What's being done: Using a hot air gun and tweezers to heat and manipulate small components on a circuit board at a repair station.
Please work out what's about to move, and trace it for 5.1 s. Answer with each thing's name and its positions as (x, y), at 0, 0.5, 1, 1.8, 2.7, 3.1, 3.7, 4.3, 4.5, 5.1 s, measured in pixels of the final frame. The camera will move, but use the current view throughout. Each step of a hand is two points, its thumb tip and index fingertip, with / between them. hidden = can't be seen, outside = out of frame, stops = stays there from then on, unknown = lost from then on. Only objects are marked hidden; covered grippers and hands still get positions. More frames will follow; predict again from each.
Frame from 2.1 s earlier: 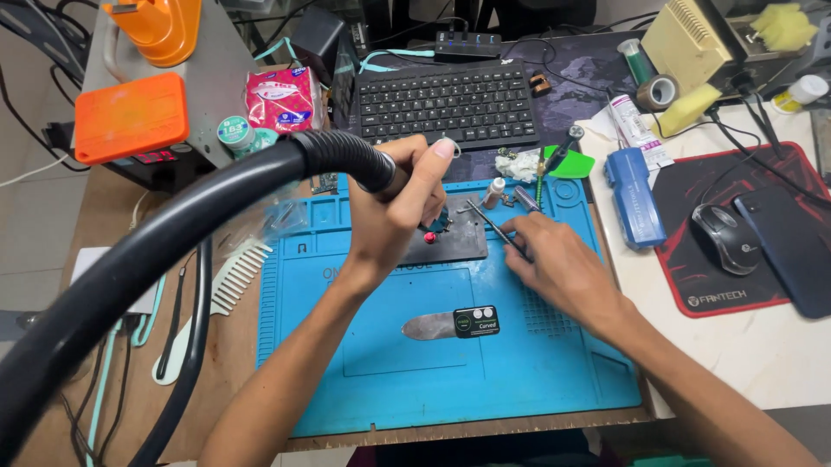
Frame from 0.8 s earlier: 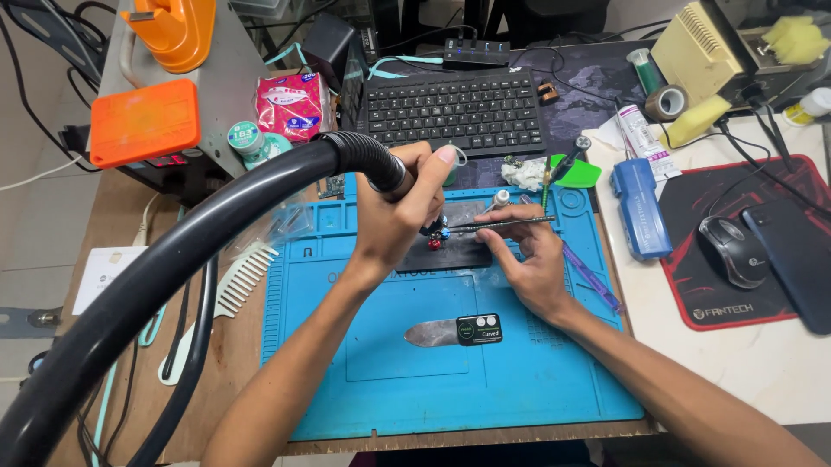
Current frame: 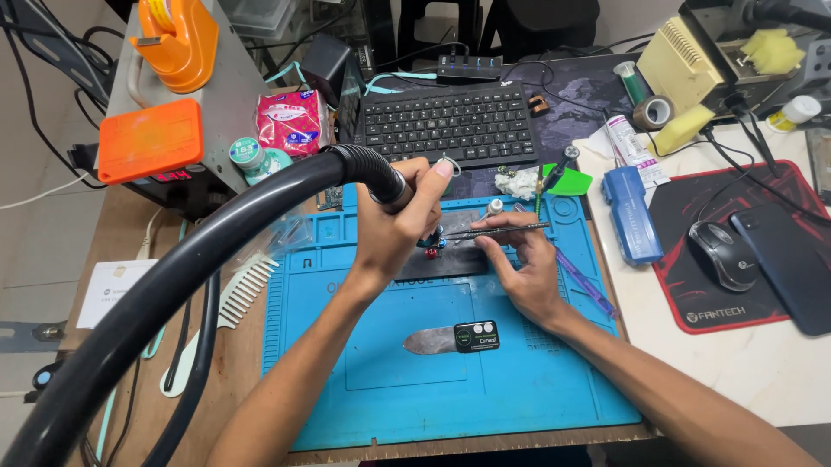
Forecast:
hot air gun with black hose: (392, 193) (394, 194) (395, 198) (394, 194) (411, 217) (426, 225) (432, 234) (438, 236) stops
metal tweezers: (497, 230) (498, 230) (503, 235) (505, 232) (519, 288) stops
left hand: (450, 166)/(429, 221) (450, 169)/(429, 222) (451, 170)/(430, 225) (450, 169)/(429, 225) (475, 186)/(449, 246) (490, 201)/(460, 252) (496, 209)/(470, 260) (503, 213)/(480, 262) stops
right hand: (482, 239)/(488, 223) (482, 240)/(488, 223) (491, 242)/(487, 227) (497, 236)/(487, 219) (550, 278)/(550, 257) (686, 262)/(702, 230) (695, 261)/(713, 230) (700, 260)/(723, 227) (699, 260)/(724, 227) (698, 260)/(725, 235)

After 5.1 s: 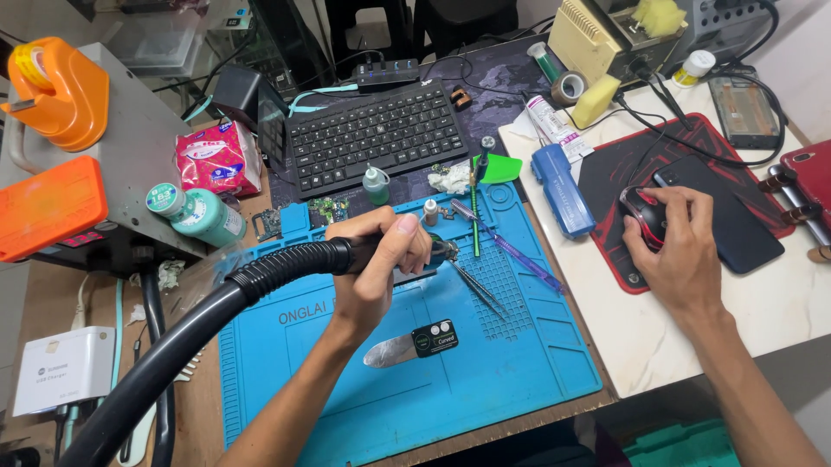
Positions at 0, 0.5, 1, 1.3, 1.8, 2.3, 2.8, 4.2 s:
hot air gun with black hose: (357, 254) (354, 252) (333, 246) (311, 239) (296, 224) (302, 223) (298, 213) (298, 208)
metal tweezers: (474, 283) (474, 283) (474, 283) (474, 283) (474, 283) (474, 283) (474, 283) (461, 220)
black computer mouse: (647, 218) (647, 217) (643, 218) (638, 220) (628, 220) (608, 229) stops
left hand: (414, 219)/(404, 268) (413, 219)/(403, 269) (389, 208)/(376, 263) (369, 196)/(359, 254) (354, 190)/(340, 245) (358, 185)/(352, 243) (349, 179)/(336, 231) (353, 182)/(334, 232)
right hand: (631, 222)/(650, 194) (632, 221)/(657, 199) (631, 220)/(648, 187) (627, 222)/(645, 184) (621, 202)/(640, 170) (443, 243)/(432, 227) (462, 268)/(471, 261) (455, 232)/(444, 213)

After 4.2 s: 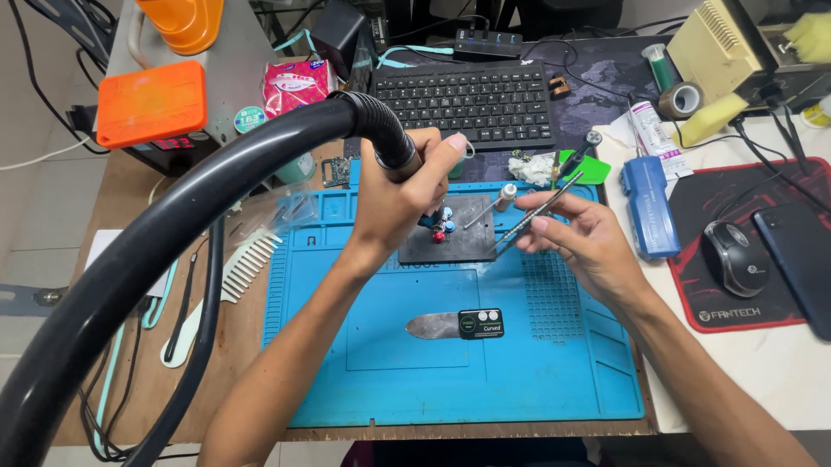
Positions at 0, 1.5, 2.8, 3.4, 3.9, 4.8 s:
metal tweezers: (540, 211) (547, 207) (501, 214) (496, 221) stops
right hand: (533, 222)/(523, 200) (540, 210)/(542, 196) (486, 223)/(495, 209) (478, 228)/(484, 215) (476, 228)/(483, 216) (474, 231)/(478, 220)

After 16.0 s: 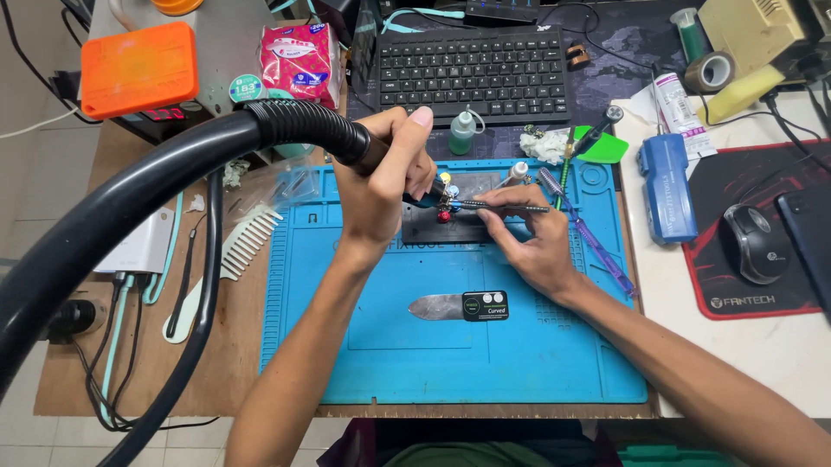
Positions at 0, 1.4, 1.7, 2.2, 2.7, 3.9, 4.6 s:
hot air gun with black hose: (367, 153) (363, 168) stops
left hand: (427, 112)/(414, 177) (421, 123)/(408, 191) stops

